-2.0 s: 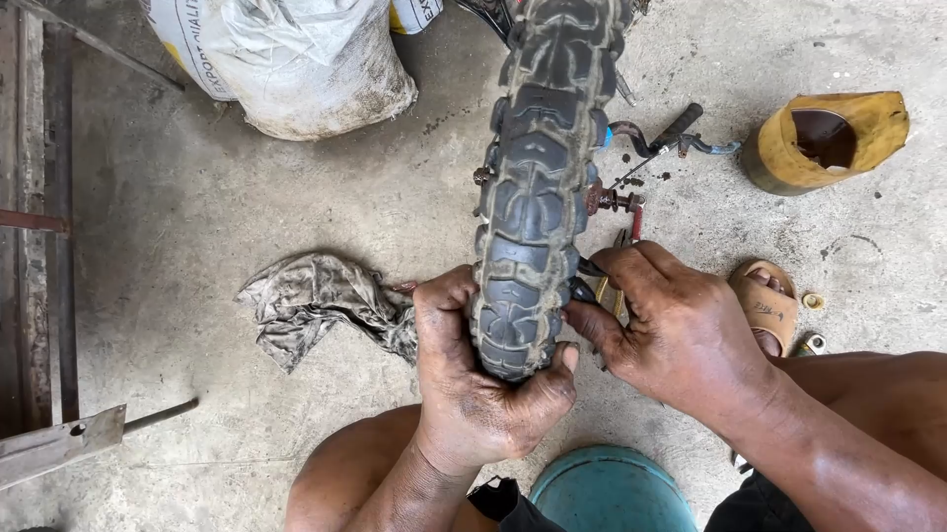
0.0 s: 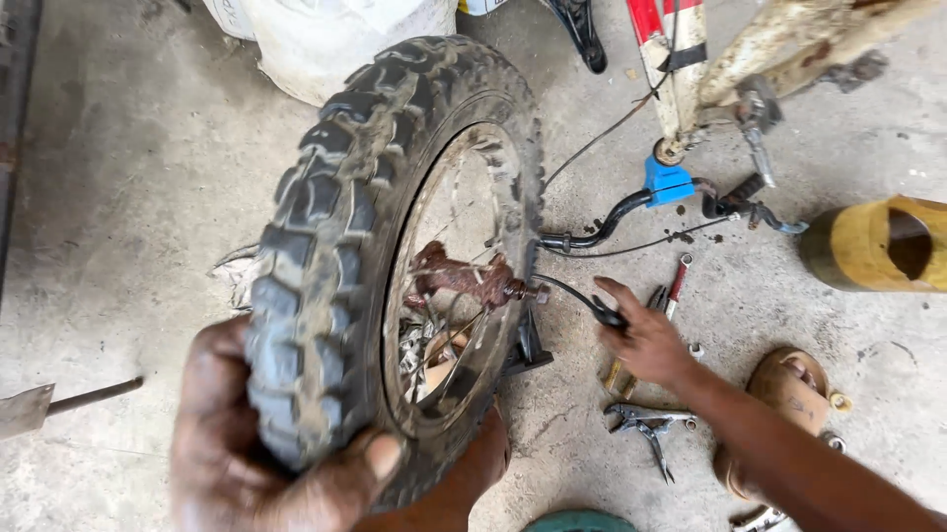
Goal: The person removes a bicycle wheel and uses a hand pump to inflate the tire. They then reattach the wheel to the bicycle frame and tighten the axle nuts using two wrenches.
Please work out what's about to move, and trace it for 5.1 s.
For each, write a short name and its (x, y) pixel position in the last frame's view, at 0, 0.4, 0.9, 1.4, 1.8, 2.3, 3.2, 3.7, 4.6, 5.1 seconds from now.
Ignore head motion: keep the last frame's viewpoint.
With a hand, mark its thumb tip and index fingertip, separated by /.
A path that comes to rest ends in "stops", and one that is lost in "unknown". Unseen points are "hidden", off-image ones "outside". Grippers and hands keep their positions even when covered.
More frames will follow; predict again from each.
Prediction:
small bicycle wheel with knobby tire: (414, 266) (607, 349) (854, 330) (853, 257) (624, 195) (680, 210) (529, 174) (414, 183) (210, 199) (224, 213)
small black air pump with hose and gauge: (525, 343) (540, 349) (592, 439) (550, 346) (563, 392) (606, 388) (536, 356) (513, 341) (599, 321) (559, 332)
left hand: (413, 446)/(303, 335) outside/(343, 374) outside/(496, 421) outside/(491, 422) (503, 449)/(412, 322) (527, 459)/(443, 351) (389, 439)/(297, 351) unknown
right hand: (600, 328)/(593, 294) (742, 519)/(712, 484) outside outside (802, 463)/(774, 383) (880, 488)/(845, 426) (670, 367)/(660, 340) (524, 283)/(529, 275) (604, 331)/(603, 334) (558, 412)/(560, 408)

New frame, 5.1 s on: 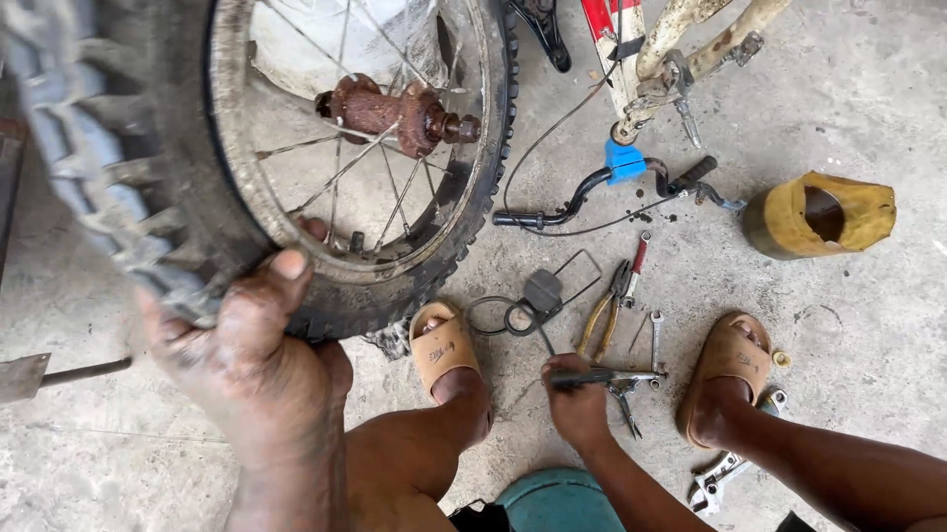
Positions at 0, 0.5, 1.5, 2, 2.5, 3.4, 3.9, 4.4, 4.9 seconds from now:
small bicycle wheel with knobby tire: (318, 118) (435, 139) (509, 179) (506, 184) (515, 176) (521, 169) (522, 173) (515, 175) (511, 210)
small black air pump with hose and gauge: (542, 299) (531, 318) (587, 297) (606, 294) (623, 290) (601, 292) (626, 291) (613, 294) (563, 304)
left hand: (297, 269)/(205, 214) (379, 245)/(329, 214) (473, 249)/(445, 219) (470, 251)/(444, 225) (472, 256)/(443, 232) (478, 259)/(450, 234) (483, 270)/(453, 246) (477, 267)/(447, 243) (488, 260)/(464, 238)
right hand: (542, 369)/(544, 366) (502, 292)/(504, 268) (502, 269)/(504, 274) (500, 274)/(510, 267) (493, 281)/(492, 262) (502, 292)/(553, 225) (506, 292)/(549, 237) (503, 285)/(513, 281) (500, 292)/(503, 281)

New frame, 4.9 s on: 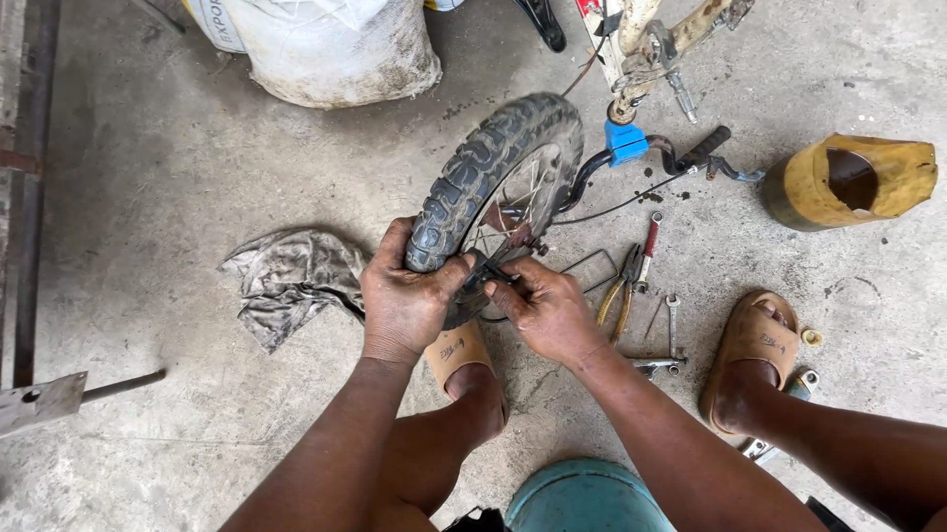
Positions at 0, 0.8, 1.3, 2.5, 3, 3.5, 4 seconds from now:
small bicycle wheel with knobby tire: (496, 204) (467, 211) (439, 234) stops
small black air pump with hose and gauge: (559, 296) (541, 309) (570, 361) stops
left hand: (475, 257)/(449, 237) (461, 222)/(438, 204) (432, 234)/(411, 217) (433, 239)/(445, 247) (434, 237)/(438, 239) (446, 239)/(445, 239) (454, 243)/(452, 242)
right hand: (494, 288)/(497, 276) (547, 342)/(560, 324) (568, 380)/(587, 363) (580, 356)/(583, 359) (581, 333)/(594, 341) (585, 340)/(596, 349) (580, 325)/(589, 341)

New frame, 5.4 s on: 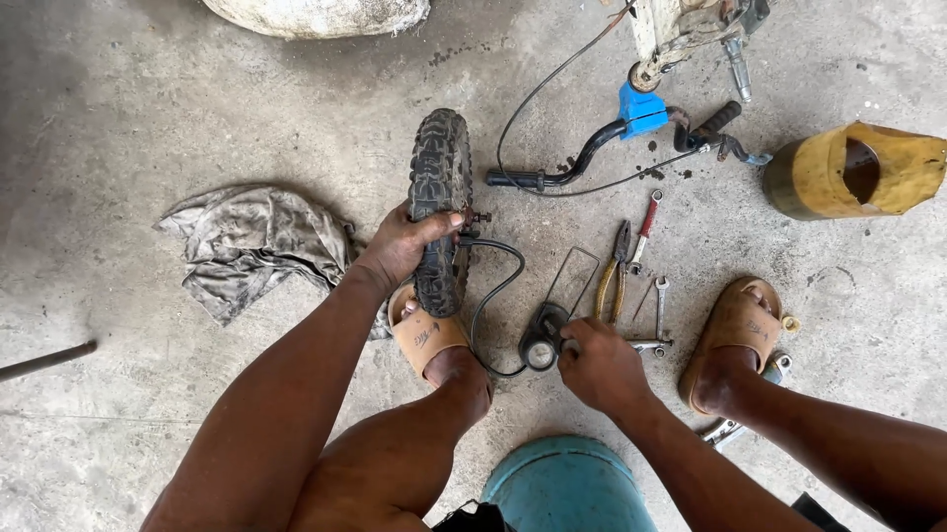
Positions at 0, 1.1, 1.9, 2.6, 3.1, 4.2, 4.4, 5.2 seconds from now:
right hand: (568, 356)/(564, 338) (550, 316)/(559, 322) (549, 320)/(561, 335) (550, 329)/(559, 330) (546, 328)/(556, 334) (550, 336)/(560, 331) (549, 322)/(563, 330) (552, 316)/(562, 328)

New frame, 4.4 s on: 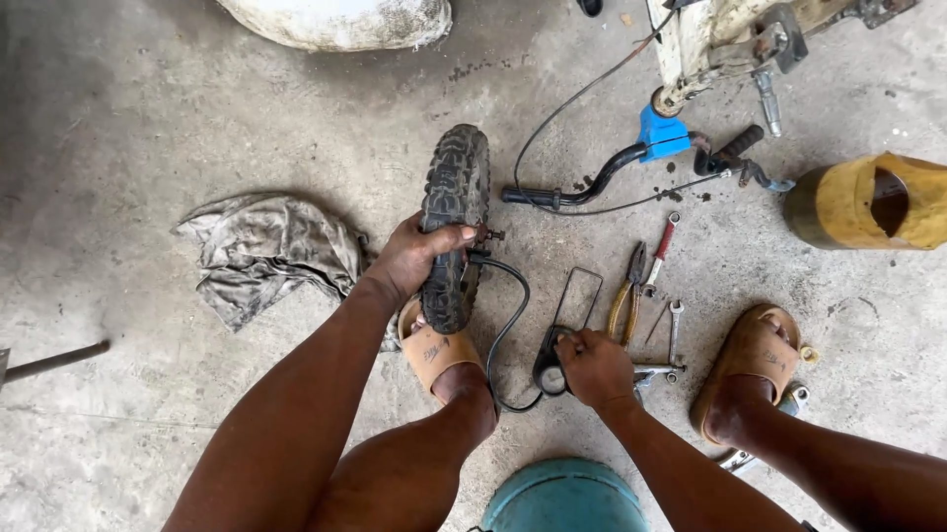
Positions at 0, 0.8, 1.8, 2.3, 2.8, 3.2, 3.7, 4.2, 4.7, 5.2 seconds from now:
small bicycle wheel with knobby tire: (454, 229) (465, 243) (468, 240) (467, 237) (466, 239) (473, 251) (558, 254) (491, 259) (477, 243) (535, 216)
small black air pump with hose and gauge: (556, 362) (558, 365) (561, 363) (559, 361) (557, 363) (562, 364) (560, 358) (562, 361) (566, 367) (587, 286)
left hand: (480, 232)/(469, 229) (499, 243)/(481, 233) (500, 240)/(478, 229) (501, 239)/(479, 228) (498, 241)/(476, 229) (492, 257)/(477, 239) (555, 369)/(561, 297) (505, 294)/(491, 266) (491, 266)/(478, 246) (548, 274)/(530, 240)
right hand: (560, 342)/(574, 351) (564, 336)/(573, 349) (573, 331)/(578, 347) (570, 332)/(581, 347) (571, 337)/(577, 348) (574, 341)/(581, 348) (575, 334)/(579, 353) (574, 341)/(577, 349) (572, 351)/(576, 359) (600, 262)/(602, 271)

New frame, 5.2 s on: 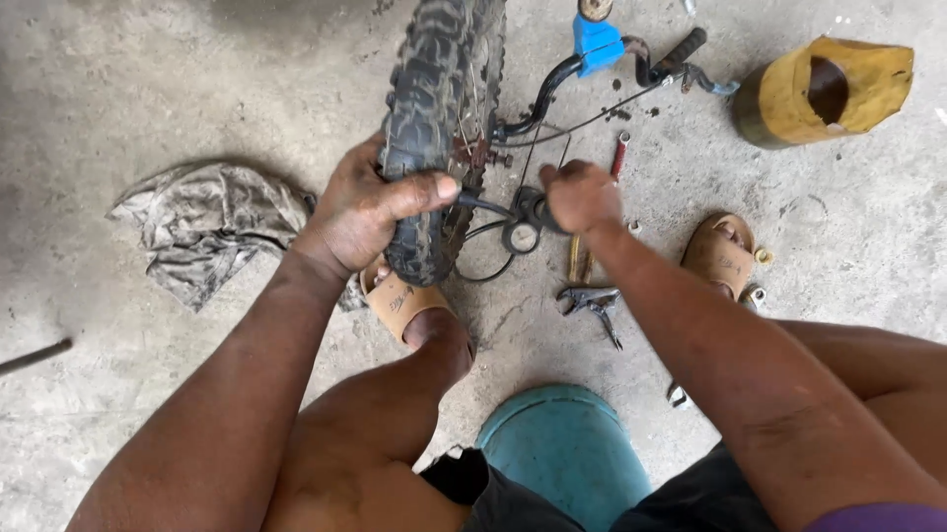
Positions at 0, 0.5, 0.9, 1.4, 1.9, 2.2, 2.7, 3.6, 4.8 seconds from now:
small bicycle wheel with knobby tire: (444, 133) (467, 119) (450, 125) (424, 115) (404, 122) (401, 119) (396, 117) (385, 128) (393, 114)
small black air pump with hose and gauge: (536, 216) (531, 209) (529, 220) (531, 225) (528, 236) (525, 224) (529, 229) (523, 230) (524, 235)
left hand: (463, 190)/(447, 161) (490, 192)/(478, 155) (464, 194)/(457, 162) (437, 177)/(430, 152) (418, 166)/(417, 142) (411, 179)/(408, 161) (397, 165)/(399, 146) (385, 174)/(389, 150) (398, 172)/(400, 143)
right hand: (544, 188)/(549, 199) (553, 183)/(553, 189) (540, 202)/(532, 206) (526, 213)/(529, 204) (523, 206)/(536, 206) (534, 207)/(537, 197) (526, 209)/(532, 207) (530, 197)/(540, 208) (525, 190)/(543, 206)

